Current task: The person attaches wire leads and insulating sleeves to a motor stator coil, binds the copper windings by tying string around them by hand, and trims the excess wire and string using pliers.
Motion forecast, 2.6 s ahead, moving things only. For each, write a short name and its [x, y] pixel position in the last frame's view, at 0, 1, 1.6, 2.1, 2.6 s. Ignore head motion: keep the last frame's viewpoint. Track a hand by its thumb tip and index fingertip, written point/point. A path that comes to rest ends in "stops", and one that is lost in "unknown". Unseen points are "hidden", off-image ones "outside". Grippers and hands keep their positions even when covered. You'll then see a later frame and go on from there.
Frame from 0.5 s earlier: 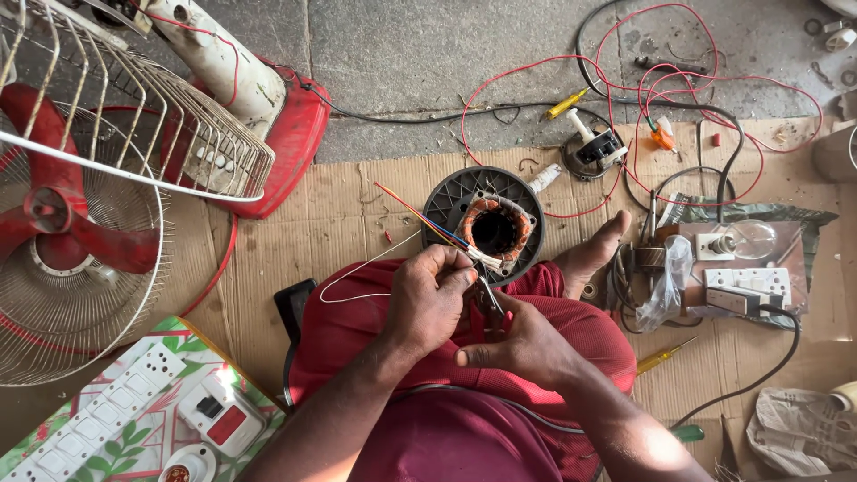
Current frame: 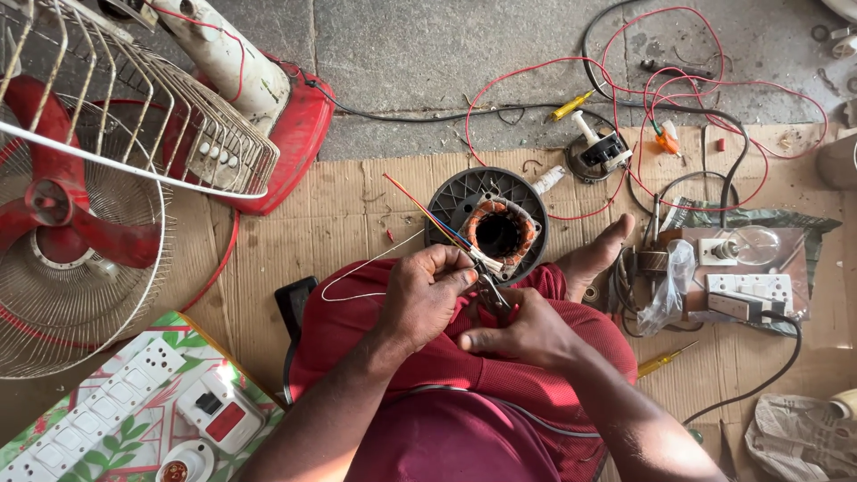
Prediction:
metal pliers: [497, 300] [540, 391] [540, 437] stops
left hand: [470, 273]/[471, 269] [463, 320]/[465, 321] [449, 298]/[451, 298] [402, 254]/[406, 254] [472, 349]/[474, 316]
right hand: [461, 346]/[480, 330] [565, 395]/[543, 404] [541, 382]/[543, 301] [477, 349]/[466, 348] [489, 346]/[477, 341]

